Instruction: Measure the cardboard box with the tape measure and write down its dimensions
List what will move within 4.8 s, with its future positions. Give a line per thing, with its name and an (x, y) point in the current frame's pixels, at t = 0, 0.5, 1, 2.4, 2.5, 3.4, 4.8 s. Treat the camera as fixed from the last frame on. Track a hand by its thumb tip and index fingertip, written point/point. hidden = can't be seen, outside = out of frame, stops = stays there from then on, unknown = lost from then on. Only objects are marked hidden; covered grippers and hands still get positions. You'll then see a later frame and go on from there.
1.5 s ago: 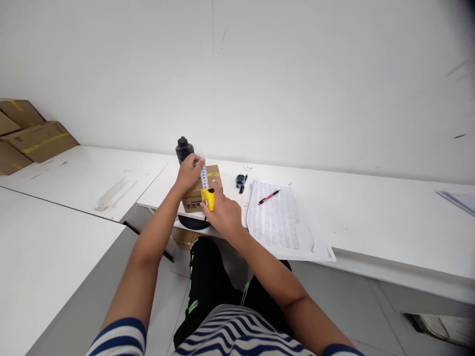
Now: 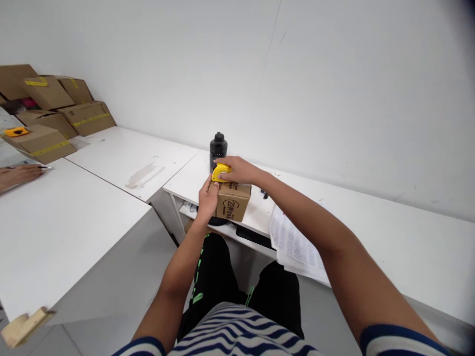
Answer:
yellow tape measure: (220, 173) (251, 177) (265, 180) (246, 179) (260, 181) (227, 174) (310, 241)
left hand: (216, 182)/(213, 173) (215, 183)/(212, 173) (215, 182)/(211, 173) (215, 184)/(214, 176) (215, 184)/(214, 176) (215, 183)/(213, 176) (315, 250)/(305, 232)
right hand: (219, 176)/(212, 163) (252, 182)/(245, 166) (266, 184)/(259, 169) (244, 184)/(237, 175) (257, 185)/(249, 176) (228, 180)/(222, 165) (310, 201)/(304, 196)

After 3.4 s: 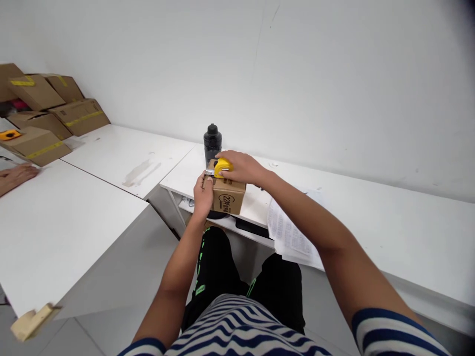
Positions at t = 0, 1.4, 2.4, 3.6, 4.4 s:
yellow tape measure: (222, 167) (308, 231) (307, 206) stops
red and black pen: hidden (297, 191) (371, 221) (377, 223) (380, 221)
left hand: (210, 177)/(208, 169) (313, 240)/(304, 222) (313, 208)/(302, 201) stops
right hand: (223, 173)/(216, 158) (309, 191)/(303, 185) (336, 214)/(344, 227) (340, 216)/(348, 230) (343, 215)/(348, 228)

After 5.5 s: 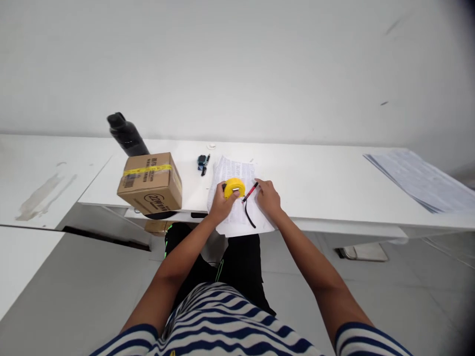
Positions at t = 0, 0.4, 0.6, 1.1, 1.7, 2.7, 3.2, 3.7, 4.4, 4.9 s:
yellow tape measure: (235, 188) (222, 195) (197, 208) (196, 158) (181, 164) (182, 164) (181, 164) (182, 163) (165, 173) (155, 203)
red and black pen: (250, 192) (241, 191) (236, 190) stops
left hand: (238, 192)/(228, 184) (225, 207)/(218, 188) (190, 222)/(185, 194) (110, 178)/(103, 170) (128, 174)/(138, 176) (129, 174)/(140, 174) (129, 174)/(140, 174) (128, 174)/(137, 178) (107, 166)/(122, 169) (141, 156)/(134, 166)
right hand: (259, 187)/(255, 180) (217, 206)/(219, 187) (196, 218)/(197, 197) (193, 157)/(200, 148) (174, 165)/(182, 156) (173, 166)/(182, 157) (174, 166)/(182, 157) (175, 166)/(183, 158) (157, 184)/(172, 167) (138, 228)/(142, 182)

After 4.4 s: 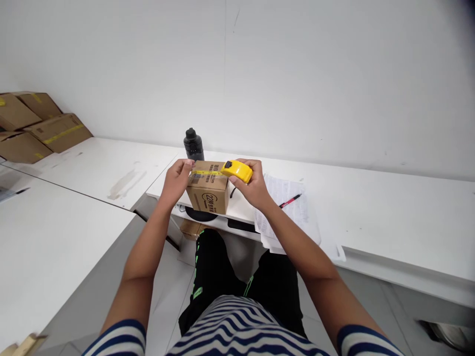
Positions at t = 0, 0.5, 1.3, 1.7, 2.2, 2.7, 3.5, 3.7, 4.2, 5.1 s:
yellow tape measure: (237, 171) (227, 194) (199, 192) (199, 193) (231, 180) (258, 175) (195, 167) (199, 168) (243, 177) (249, 186)
small cardboard box: (209, 187) (217, 180) (217, 180) (217, 180) (217, 180) (211, 188) stops
left hand: (192, 160)/(197, 165) (219, 156)/(210, 162) (223, 160)/(216, 163) (224, 162)/(216, 166) (242, 146)/(229, 155) (215, 187)/(214, 164) (180, 169)/(185, 179) (179, 169)/(176, 181) (190, 180)/(189, 183) (226, 201)/(220, 181)
right hand: (230, 179)/(242, 167) (216, 210)/(225, 174) (190, 203)/(198, 179) (190, 205)/(199, 180) (219, 194)/(250, 174) (251, 174)/(266, 163) (190, 177)/(190, 159) (196, 178)/(195, 159) (240, 184)/(237, 168) (241, 200)/(248, 181)

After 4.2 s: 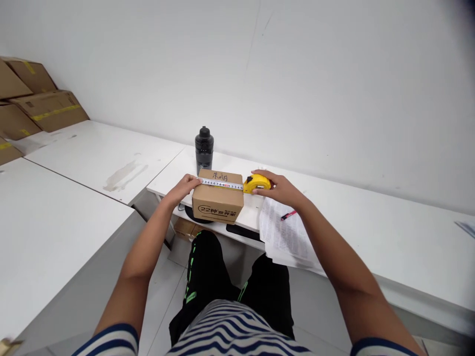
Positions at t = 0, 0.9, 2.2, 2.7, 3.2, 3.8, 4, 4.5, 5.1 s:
yellow tape measure: (257, 183) (269, 194) (302, 217) (306, 220) (307, 219) (306, 220) stops
red and black pen: (289, 215) (289, 215) (346, 231) (343, 231) (346, 232) (347, 233) (346, 233) (348, 232) (352, 232)
left hand: (200, 179)/(197, 182) (248, 209)/(239, 185) (308, 212)/(302, 211) (312, 215)/(304, 212) (312, 217)/(306, 213) (312, 217)/(305, 213) (312, 218)/(305, 214) (311, 217)/(305, 214) (308, 215)/(304, 213)
right hand: (255, 191)/(252, 173) (259, 208)/(267, 189) (333, 217)/(322, 228) (322, 221)/(327, 235) (324, 221)/(323, 234) (324, 222)/(324, 234) (326, 222)/(323, 234) (327, 222)/(326, 234) (328, 222)/(327, 234)

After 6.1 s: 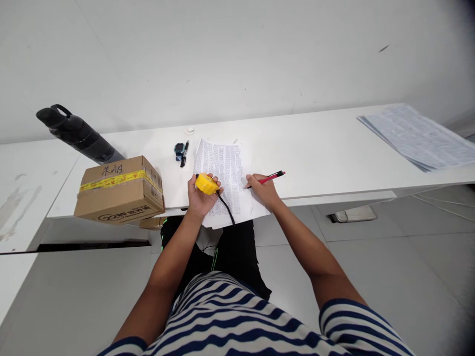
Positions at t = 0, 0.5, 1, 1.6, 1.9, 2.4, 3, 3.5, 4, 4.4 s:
yellow tape measure: (207, 184) (209, 190) (209, 207) (186, 218) (184, 222) (162, 243) (126, 293) (126, 298) (166, 256) (162, 238)
red and black pen: (267, 179) (266, 179) (251, 183) (226, 178) stops
left hand: (195, 173)/(211, 178) (202, 177)/(217, 180) (202, 188)/(213, 192) (155, 213)/(185, 201) (159, 224)/(183, 205) (130, 244)/(146, 229) (110, 325)/(93, 297) (100, 323)/(74, 325) (73, 317)/(39, 323) (81, 232)/(75, 241)
right hand: (247, 177)/(247, 188) (247, 175)/(246, 187) (242, 176)/(240, 177) (184, 233)/(184, 196) (186, 230)/(183, 200) (160, 271)/(178, 201) (134, 310)/(86, 277) (133, 310)/(110, 271) (179, 263)/(172, 229) (167, 253)/(159, 207)

